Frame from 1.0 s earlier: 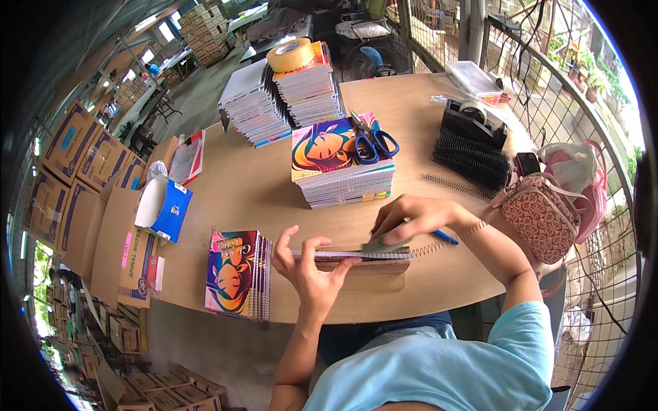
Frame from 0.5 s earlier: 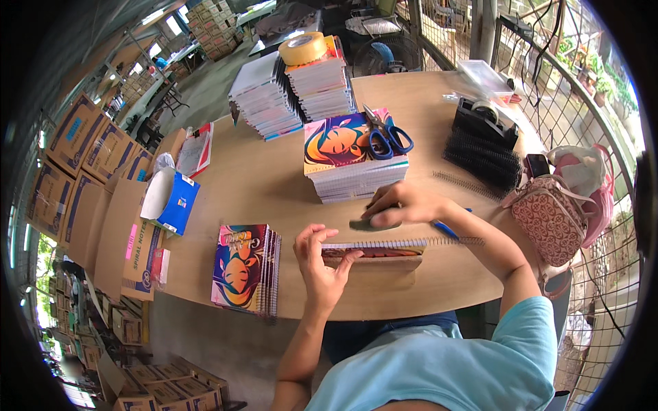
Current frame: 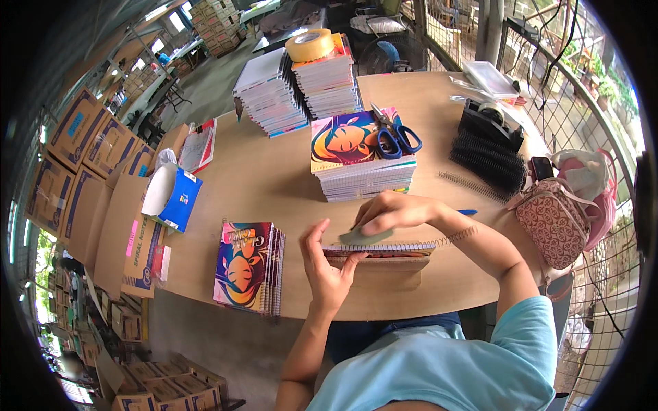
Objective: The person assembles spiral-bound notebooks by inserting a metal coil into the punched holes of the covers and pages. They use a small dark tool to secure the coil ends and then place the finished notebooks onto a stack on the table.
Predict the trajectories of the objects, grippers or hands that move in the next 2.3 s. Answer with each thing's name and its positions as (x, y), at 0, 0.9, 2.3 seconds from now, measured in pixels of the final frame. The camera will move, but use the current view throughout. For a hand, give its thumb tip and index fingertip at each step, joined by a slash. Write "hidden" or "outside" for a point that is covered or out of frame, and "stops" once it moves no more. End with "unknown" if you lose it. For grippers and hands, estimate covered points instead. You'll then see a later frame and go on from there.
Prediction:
metal spiral coil: (404, 247) (374, 244) (387, 246)
gray-green rubber pad: (364, 236) (334, 230) hidden
small blue-handled pliers: (463, 213) (463, 213) (303, 225)
left hand: (363, 249)/(326, 225) (325, 250)/(290, 226) (330, 244)/(302, 216)
right hand: (367, 224)/(364, 219) (333, 227)/(340, 225) (341, 240)/(337, 234)

